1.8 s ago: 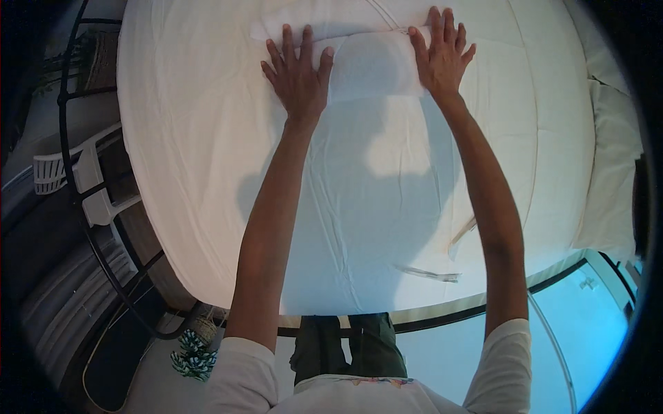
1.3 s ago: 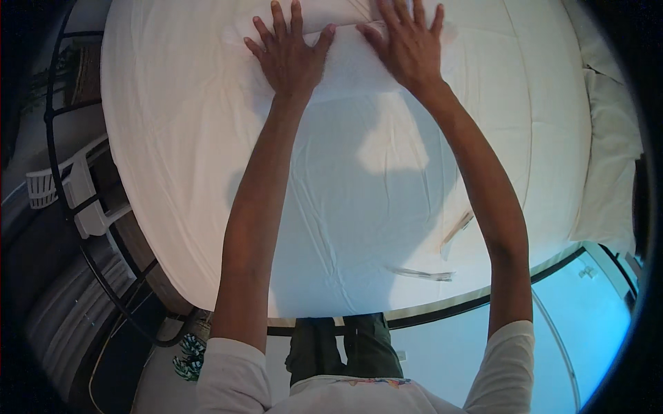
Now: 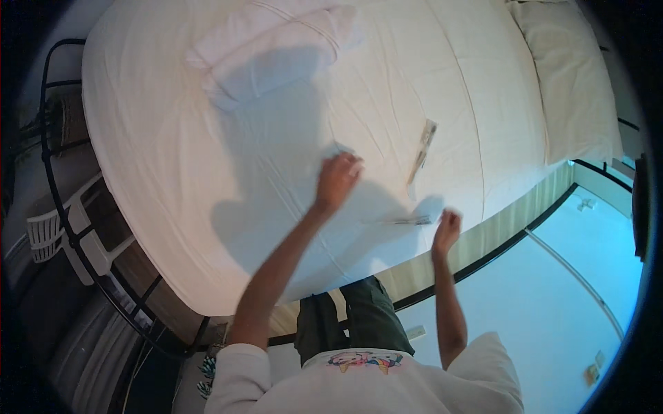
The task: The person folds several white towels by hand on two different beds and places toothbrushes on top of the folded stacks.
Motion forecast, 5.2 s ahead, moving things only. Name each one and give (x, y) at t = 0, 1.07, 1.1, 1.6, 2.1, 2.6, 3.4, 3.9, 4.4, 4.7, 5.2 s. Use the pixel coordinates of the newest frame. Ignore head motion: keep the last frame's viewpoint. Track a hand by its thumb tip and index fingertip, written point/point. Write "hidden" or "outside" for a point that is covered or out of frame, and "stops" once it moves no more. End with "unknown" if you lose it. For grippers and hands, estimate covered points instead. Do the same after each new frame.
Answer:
wrapped toothbrush: (404, 220) (285, 26) (273, 22) (251, 25) (254, 19) (254, 19) (254, 19) (254, 19) (254, 19) hidden hidden
wrapped toothbrush: (422, 153) (295, 25) (282, 21) (263, 22) (268, 18) (268, 18) (268, 18) (268, 18) (268, 18) hidden hidden
left hand: (358, 168)/(357, 157) (297, 184)/(280, 174) (293, 187)/(275, 178) (288, 228)/(269, 216) (312, 296)/(304, 280) (285, 293)/(280, 289) (419, 253)/(411, 251) (553, 182)/(550, 177) (523, 213)/(520, 215) (579, 155)/(577, 156) (589, 114)/(587, 110)
right hand: (446, 207)/(444, 210) (287, 52)/(297, 43) (277, 47)/(287, 38) (261, 50)/(279, 34) (390, 281)/(401, 274) (411, 326)/(408, 324) (505, 269)/(501, 265) (516, 280)/(513, 280) (573, 212)/(571, 211) (573, 207)/(571, 208) (591, 124)/(590, 125)

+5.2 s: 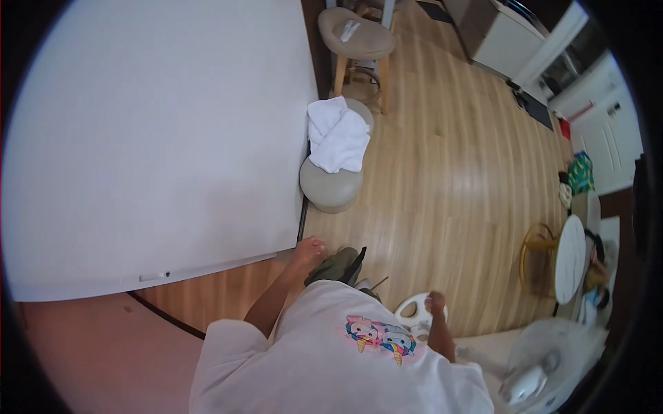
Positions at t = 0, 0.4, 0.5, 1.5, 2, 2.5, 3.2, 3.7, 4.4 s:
white bath towel: (341, 145) (341, 145) (345, 135) (447, 61) (456, 101) (449, 56) (466, 8) outside outside
white bath towel: (324, 112) (324, 112) (324, 112) (324, 112) (322, 143) (425, 58) (456, 9) outside outside
left hand: (321, 247)/(322, 241) (346, 165)/(342, 159) (340, 154)/(333, 148) (443, 55)/(444, 56) (326, 131)/(323, 130) (392, 39)/(385, 30) (401, 88)/(398, 93) (385, 24)/(386, 28) (397, 3)/(399, 5)
right hand: (427, 293)/(425, 295) (389, 167)/(387, 167) (379, 162)/(379, 164) (478, 84)/(478, 80) (482, 106)/(483, 105) (471, 61)/(471, 61) (477, 13)/(477, 16) outside outside

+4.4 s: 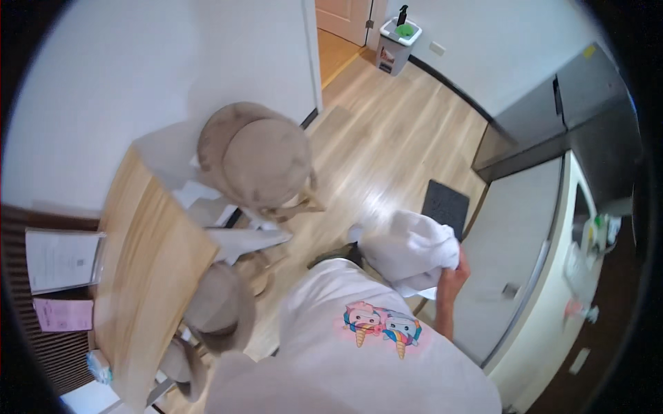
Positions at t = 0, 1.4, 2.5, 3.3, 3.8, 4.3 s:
white bath towel: (414, 263) outside (150, 9) (88, 61) (76, 76) (65, 107)
white bath towel: (399, 241) outside (102, 51) (131, 150) stops
pair of wrapped toothbrushes: hidden outside (91, 27) hidden hidden (118, 141)
left hand: (279, 298)/(278, 305) outside/(296, 4) (101, 31)/(96, 41) (102, 132)/(99, 148) (76, 95)/(74, 102) (53, 139)/(48, 142)
right hand: (446, 254)/(450, 243) outside (139, 11)/(138, 13) (74, 46)/(72, 50) (62, 74)/(59, 77) (59, 84)/(56, 87)

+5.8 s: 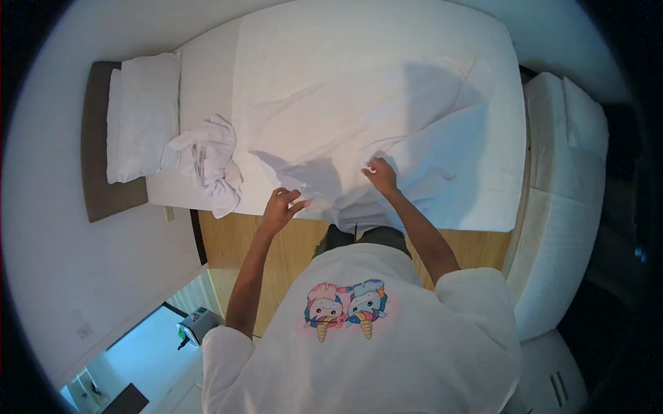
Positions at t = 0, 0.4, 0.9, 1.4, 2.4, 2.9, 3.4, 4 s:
white bath towel: (371, 145) (381, 142) (403, 136) (407, 136) (390, 136) (388, 141) (368, 155) (337, 178)
left hand: (298, 202)/(298, 194) (329, 186)/(327, 176) (388, 183)/(393, 179) (360, 189)/(362, 183) (357, 204)/(363, 194) (361, 177)/(369, 173) (317, 141)/(322, 135) (341, 182)/(345, 174)
right hand: (366, 172)/(369, 163) (394, 149)/(392, 143) (467, 119)/(472, 103) (501, 168)/(500, 164) (438, 159)/(448, 157) (417, 213)/(425, 206) (432, 181)/(434, 181) (354, 148)/(357, 133)

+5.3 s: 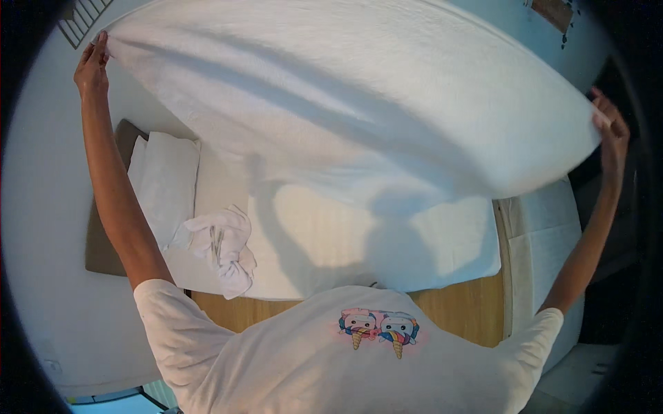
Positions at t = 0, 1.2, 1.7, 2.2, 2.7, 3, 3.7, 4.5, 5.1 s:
white bath towel: (357, 98) (362, 189) (359, 222) (365, 227) (384, 223) (382, 223) (389, 162) (380, 231) (378, 228)
left hand: (105, 34)/(98, 39) (224, 246)/(224, 235) (281, 272)/(279, 261) (319, 180)/(311, 178) (367, 259)/(373, 238) (356, 219)/(352, 203) (354, 109)/(342, 97) (337, 270)/(337, 261) (360, 262)/(365, 246)
right hand: (607, 132)/(600, 115) (530, 292)/(532, 290) (429, 267)/(428, 263) (367, 252)/(368, 247) (403, 254)/(397, 256) (391, 257)/(391, 260) (462, 184)/(473, 178) (416, 285)/(421, 278) (414, 253)/(417, 257)

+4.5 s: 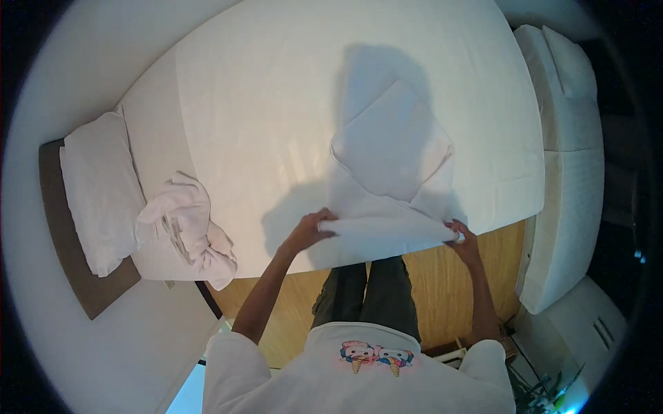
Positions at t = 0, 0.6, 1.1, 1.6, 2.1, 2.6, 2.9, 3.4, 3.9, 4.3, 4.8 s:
white bath towel: (392, 176) (387, 167) (393, 142) (374, 117) (359, 95) (360, 100) (360, 101) (301, 74) (295, 108) (279, 117) (279, 117)
pair of wrapped toothbrushes: (175, 235) (175, 235) (175, 235) (175, 235) (175, 235) (175, 235) (175, 235) (175, 235) (175, 235) (175, 233) (291, 208)
left hand: (334, 236)/(332, 222) (365, 217)/(370, 196) (351, 181)/(350, 154) (387, 139)/(384, 123) (368, 95)/(361, 89) (350, 95)/(348, 100) (353, 95)/(352, 99) (340, 108)/(317, 93) (292, 208)/(276, 196) (187, 239)/(172, 241) (275, 247)/(250, 231)
right hand: (445, 240)/(451, 230) (440, 191)/(442, 193) (445, 179)/(442, 153) (431, 105)/(433, 113) (351, 73)/(358, 67) (369, 108)/(364, 99) (367, 103)/(361, 93) (329, 84)/(314, 78) (329, 109)/(317, 106) (286, 186)/(279, 175) (287, 212)/(288, 209)

